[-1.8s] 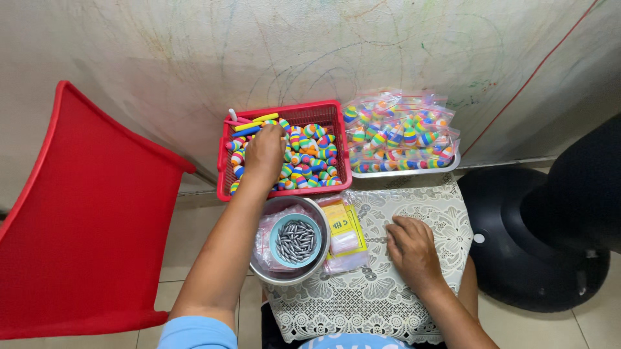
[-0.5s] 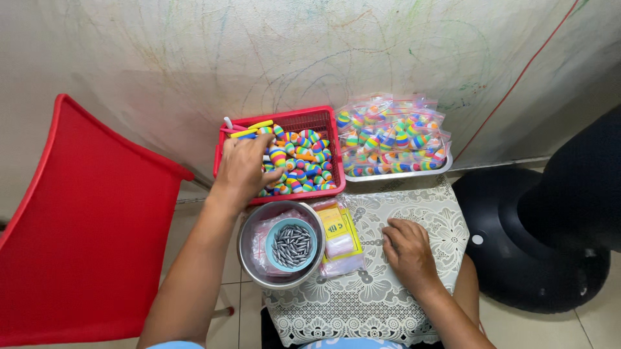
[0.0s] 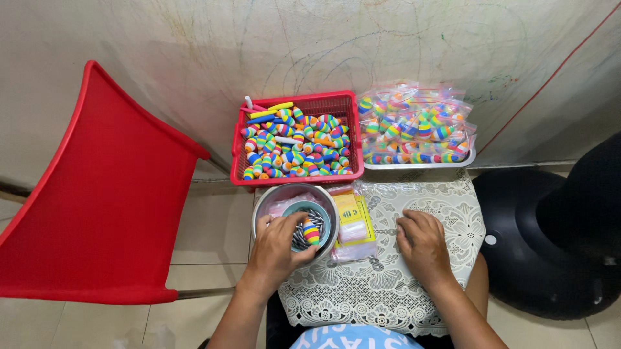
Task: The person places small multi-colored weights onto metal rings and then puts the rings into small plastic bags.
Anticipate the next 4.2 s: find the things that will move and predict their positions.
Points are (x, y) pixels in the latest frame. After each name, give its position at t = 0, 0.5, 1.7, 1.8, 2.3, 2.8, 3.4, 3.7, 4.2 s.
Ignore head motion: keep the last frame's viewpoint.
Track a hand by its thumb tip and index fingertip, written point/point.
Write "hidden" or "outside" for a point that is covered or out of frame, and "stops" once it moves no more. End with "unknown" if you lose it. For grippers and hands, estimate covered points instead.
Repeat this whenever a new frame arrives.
left hand: (315, 249)/(306, 217) (307, 239)/(308, 228) (272, 145)/(273, 146) (274, 146)/(275, 148) (281, 145)/(284, 148) (288, 138)/(287, 140) (286, 145)/(286, 144) stops

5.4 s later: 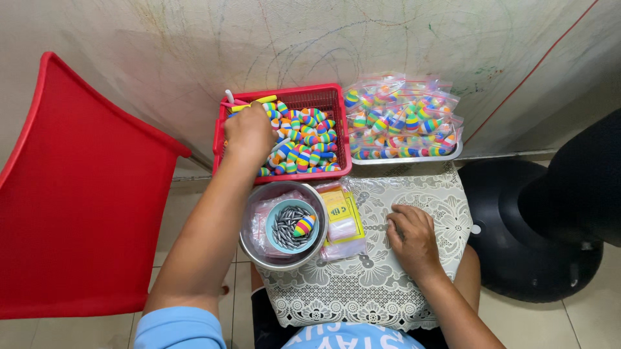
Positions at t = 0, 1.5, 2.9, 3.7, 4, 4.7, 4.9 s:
small clear zip bag: hidden hidden hidden (308, 216) (334, 230) (338, 244) (336, 240)
left hand: (271, 135)/(255, 116) (241, 224)/(242, 217) (270, 208)/(265, 208) (312, 222)/(313, 215) (334, 240)/(335, 234) (336, 244)/(333, 244) (326, 241)/(325, 238)
right hand: (390, 220)/(387, 218) (390, 221)/(386, 220) (387, 221)/(385, 219) (376, 218)/(379, 209) (351, 230)/(344, 217) (348, 238)/(344, 242) (353, 235)/(347, 229)

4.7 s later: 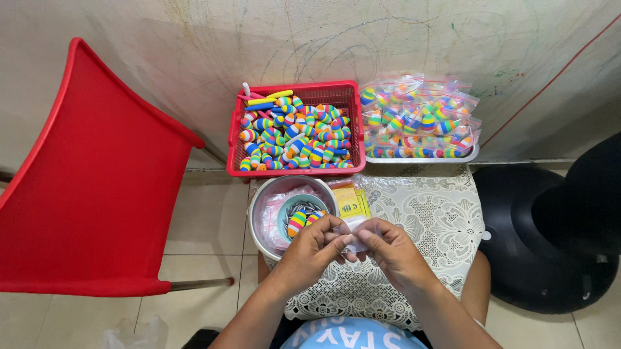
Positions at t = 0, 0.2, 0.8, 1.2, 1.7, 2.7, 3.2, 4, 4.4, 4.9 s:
small clear zip bag: (353, 238) (351, 235) (356, 234) (354, 234) (354, 248) (361, 247) (369, 260) (366, 260) (272, 226) (258, 232)
left hand: (352, 238)/(349, 238) (342, 235)/(340, 232) (340, 230)/(341, 236) (344, 237)/(336, 222) (374, 264)/(360, 238) (346, 248)/(347, 251) (377, 270)/(373, 247) (379, 273)/(367, 251) (288, 230)/(277, 213) (273, 240)/(265, 213)
right hand: (363, 234)/(359, 237) (369, 231)/(362, 225) (374, 227)/(372, 233) (365, 226)/(380, 242) (349, 273)/(378, 229) (372, 258)/(375, 250) (367, 271)/(368, 273) (374, 267)/(369, 270) (358, 246)/(358, 236) (303, 228)/(293, 220)

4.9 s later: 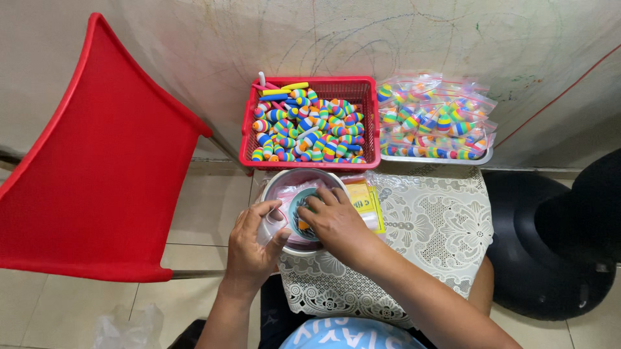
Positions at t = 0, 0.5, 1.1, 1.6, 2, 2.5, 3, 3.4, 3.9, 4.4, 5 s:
rainbow striped egg-shaped float: (304, 221) (320, 202) (346, 220) (345, 228) (337, 225) (336, 226) (351, 240) (343, 243) (347, 248) stops
small clear zip bag: (272, 224) (274, 222) (324, 228) (345, 228) (340, 226) (340, 226) (349, 236) (347, 240) (349, 245) stops
left hand: (288, 233)/(279, 205) (295, 231)/(277, 203) (348, 235)/(334, 209) (361, 234)/(352, 204) (351, 233)/(341, 203) (350, 236)/(338, 199) (352, 226)/(351, 229) (350, 229)/(351, 229) (357, 234)/(356, 237) (355, 237)/(356, 238) (350, 234)/(351, 237)
right hand: (312, 223)/(303, 214) (318, 215)/(314, 186) (351, 232)/(358, 213) (353, 228)/(355, 233) (360, 231)/(356, 233) (357, 238)/(357, 235) (356, 242)/(359, 241) (353, 243)/(355, 248) (358, 241)/(359, 241) (356, 241)/(358, 242) (354, 244)/(356, 248)

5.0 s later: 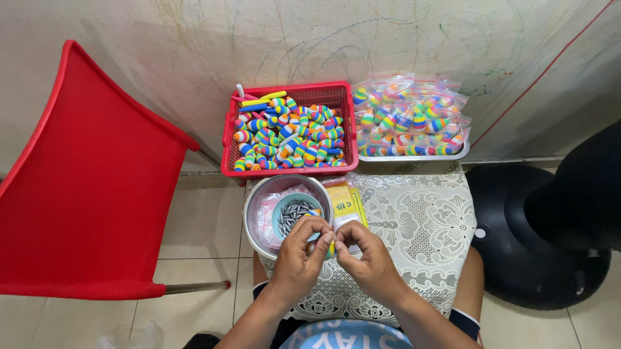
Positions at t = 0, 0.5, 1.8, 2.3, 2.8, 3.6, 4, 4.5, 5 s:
rainbow striped egg-shaped float: (326, 249) (325, 244) (392, 115) hidden hidden hidden hidden hidden hidden
small clear zip bag: (330, 246) (328, 242) (395, 114) hidden hidden hidden hidden hidden hidden
left hand: (329, 235)/(331, 238) (324, 231)/(325, 235) (303, 232)/(296, 215) (296, 236)/(292, 220) (274, 226)/(265, 212) (260, 210)/(260, 207) (270, 228)/(267, 217) (271, 238)/(262, 231) (268, 219)/(266, 202)
right hand: (335, 245)/(338, 248) (335, 249)/(339, 252) (404, 111)/(401, 107) (375, 118)/(374, 121) (373, 108)/(379, 103) (398, 209)/(396, 212) stops

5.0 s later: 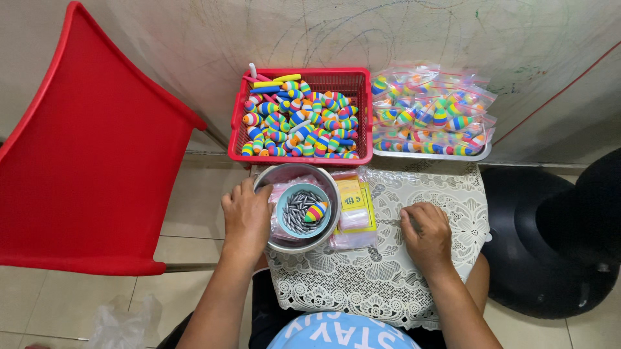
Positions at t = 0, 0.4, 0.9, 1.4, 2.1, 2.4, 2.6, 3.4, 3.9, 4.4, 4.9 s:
small clear zip bag: hidden hidden hidden hidden (279, 194) (339, 228) (347, 235) (351, 236) (363, 245) (360, 250) (362, 242)
left hand: (272, 207)/(271, 189) (275, 205)/(270, 202) (272, 207)/(269, 206) (267, 202)/(264, 201) (271, 191)/(255, 173) (324, 227)/(318, 223) (338, 235)/(332, 233) (338, 233)/(342, 239) (370, 279)/(368, 228) (372, 260)/(360, 233) (344, 244)/(347, 244)
right hand: (404, 209)/(402, 212) (406, 209)/(402, 211) (406, 209)/(402, 212) (407, 208)/(403, 211) (411, 205)/(406, 208) (373, 238)/(375, 207) (366, 237)/(361, 231) (374, 236)/(369, 242) (352, 253)/(378, 267) (352, 268)/(387, 242) (375, 255)/(375, 251)

